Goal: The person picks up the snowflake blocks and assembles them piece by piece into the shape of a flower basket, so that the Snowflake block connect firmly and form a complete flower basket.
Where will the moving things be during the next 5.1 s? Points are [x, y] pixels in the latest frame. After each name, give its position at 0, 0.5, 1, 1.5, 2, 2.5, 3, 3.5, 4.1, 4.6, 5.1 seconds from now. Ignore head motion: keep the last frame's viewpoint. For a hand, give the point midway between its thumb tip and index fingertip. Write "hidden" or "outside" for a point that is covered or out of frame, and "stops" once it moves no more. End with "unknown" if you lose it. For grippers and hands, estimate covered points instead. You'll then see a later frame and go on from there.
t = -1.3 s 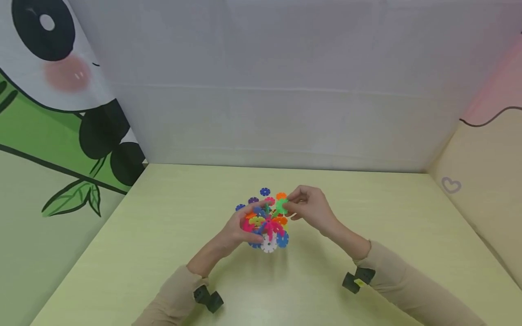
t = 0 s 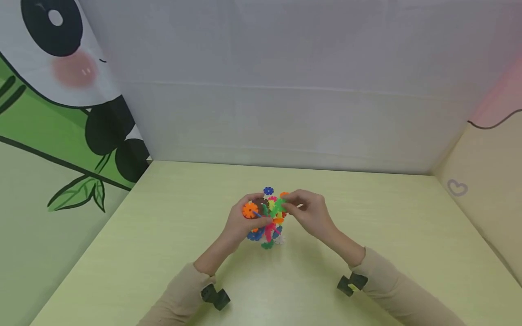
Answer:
multicolored snowflake block basket: [264, 220] [264, 220] [267, 221] [266, 222] [267, 218] [261, 216] [260, 215] [264, 213] [267, 210] stops
light green snowflake block: [278, 206] [278, 207] [278, 207] [277, 209] [277, 203] [271, 199] [268, 198] [271, 193] [274, 192] stops
light green snowflake block: [309, 199] [309, 199] [309, 199] [309, 199] [309, 199] [309, 199] [308, 197] [299, 191] [289, 197] [287, 200] [285, 197]
left hand: [260, 206] [262, 207] [265, 205] [265, 206] [264, 202] [254, 201] [251, 200] [252, 197] [255, 195] stops
right hand: [274, 203] [275, 204] [274, 205] [273, 206] [273, 201] [291, 185] [301, 196] [292, 191] [281, 195] stops

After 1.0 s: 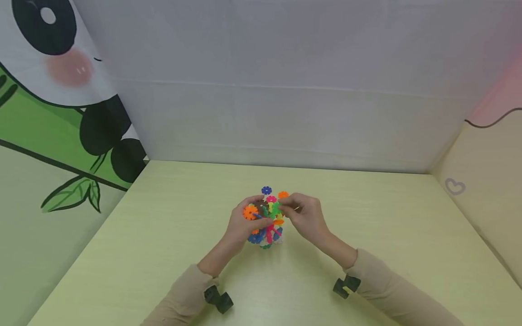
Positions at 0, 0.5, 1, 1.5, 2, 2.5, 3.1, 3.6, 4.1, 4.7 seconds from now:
multicolored snowflake block basket: [263, 223] [263, 224] [263, 220] [258, 218] [256, 217] [260, 214] [263, 212] [263, 213] [264, 211] [244, 202]
light green snowflake block: [275, 209] [274, 211] [274, 205] [268, 201] [265, 200] [267, 194] [271, 193] [270, 194] [272, 194] [247, 184]
light green snowflake block: hidden hidden hidden [307, 198] [306, 198] [297, 192] [286, 199] [284, 202] [281, 199] [259, 191]
left hand: [261, 207] [261, 208] [260, 203] [251, 202] [247, 201] [249, 199] [251, 197] [252, 198] [254, 196] [230, 189]
right hand: [271, 207] [269, 208] [270, 203] [288, 186] [299, 197] [289, 192] [278, 197] [276, 200] [275, 201] [280, 189]

